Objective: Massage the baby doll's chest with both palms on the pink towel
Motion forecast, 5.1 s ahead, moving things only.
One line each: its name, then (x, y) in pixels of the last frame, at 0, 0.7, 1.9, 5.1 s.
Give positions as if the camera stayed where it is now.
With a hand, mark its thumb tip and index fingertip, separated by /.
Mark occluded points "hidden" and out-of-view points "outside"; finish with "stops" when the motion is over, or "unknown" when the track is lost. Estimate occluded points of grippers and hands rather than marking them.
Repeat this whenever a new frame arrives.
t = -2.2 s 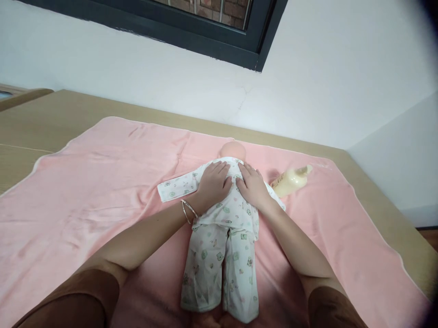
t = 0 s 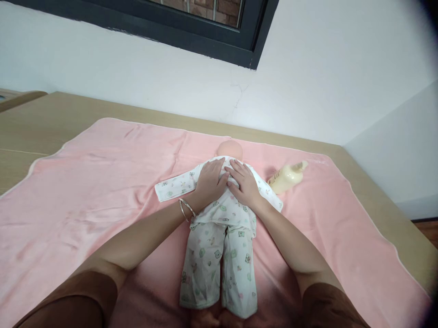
left hand: (226, 173)/(227, 160) (261, 218)/(266, 204) (278, 161)/(300, 172) unknown
right hand: (228, 182)/(224, 168) (270, 250)/(250, 207) (288, 170)/(286, 149) (211, 220)/(204, 190)

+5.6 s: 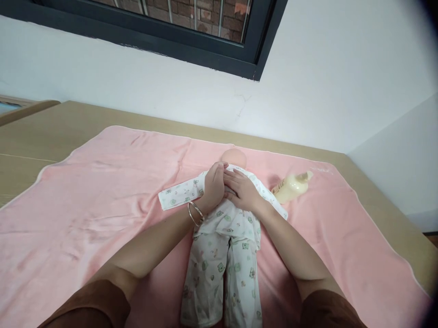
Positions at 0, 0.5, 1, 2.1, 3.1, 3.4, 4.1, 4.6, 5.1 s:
left hand: (220, 166)/(228, 167) (218, 170)/(226, 168) (219, 170)/(228, 170) (221, 171)/(228, 170) (227, 179)/(227, 174) (230, 182)/(226, 180) (230, 185)/(229, 184) (232, 182)/(230, 177) (231, 182)/(226, 171)
right hand: (222, 194)/(215, 179) (226, 193)/(231, 175) (228, 188)/(229, 174) (228, 190)/(229, 174) (238, 178)/(242, 179) (237, 183)/(238, 179) (237, 187)/(239, 179) (237, 182)/(240, 171) (237, 185)/(240, 174)

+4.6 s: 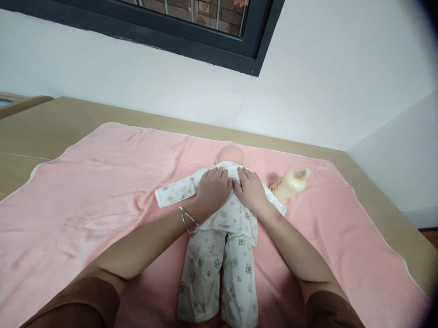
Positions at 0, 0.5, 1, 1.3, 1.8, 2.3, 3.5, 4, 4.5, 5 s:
right hand: (234, 179)/(237, 168) (234, 182)/(238, 171) (235, 180)/(237, 168) (235, 180)/(238, 168) (235, 180)/(237, 168) (235, 180)/(237, 168) (235, 184)/(237, 171) (235, 178)/(237, 167) (233, 184)/(235, 171) (235, 188)/(232, 177)

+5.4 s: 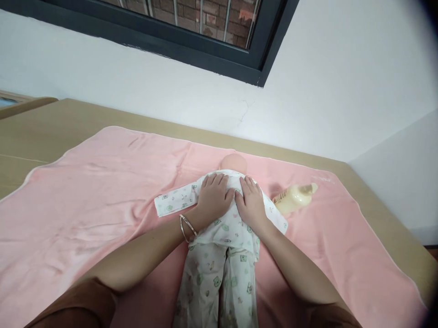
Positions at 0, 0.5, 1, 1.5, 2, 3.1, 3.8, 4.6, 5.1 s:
left hand: (230, 189)/(228, 177) (231, 189)/(229, 178) (231, 189)/(229, 179) (231, 188)/(230, 181) (231, 189)/(228, 179) (233, 191)/(231, 187) (231, 191)/(229, 179) (230, 191)/(229, 179) (222, 180)/(230, 180)
right hand: (237, 192)/(239, 179) (238, 192)/(239, 179) (238, 191)/(240, 178) (238, 191)/(239, 178) (237, 192)/(239, 180) (239, 194)/(240, 182) (238, 193)/(241, 181) (239, 193)/(240, 181) (227, 204)/(225, 186)

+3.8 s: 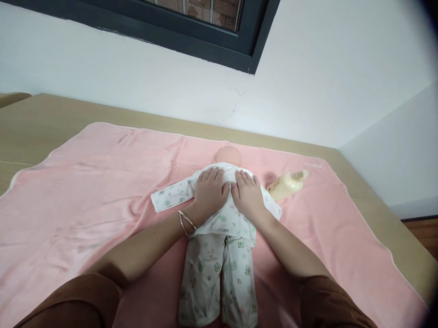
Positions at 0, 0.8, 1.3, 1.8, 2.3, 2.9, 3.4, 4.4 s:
left hand: (226, 182)/(224, 171) (226, 182)/(224, 171) (217, 172)/(225, 172) (219, 175)/(225, 171) (220, 176)/(225, 172) (220, 175)/(226, 172) (222, 175)/(227, 172) (285, 168)/(303, 177)
right hand: (234, 184)/(235, 172) (234, 184)/(235, 172) (223, 195)/(220, 177) (226, 191)/(222, 176) (226, 191)/(224, 175) (224, 192)/(220, 175) (225, 190)/(220, 177) (300, 187)/(300, 166)

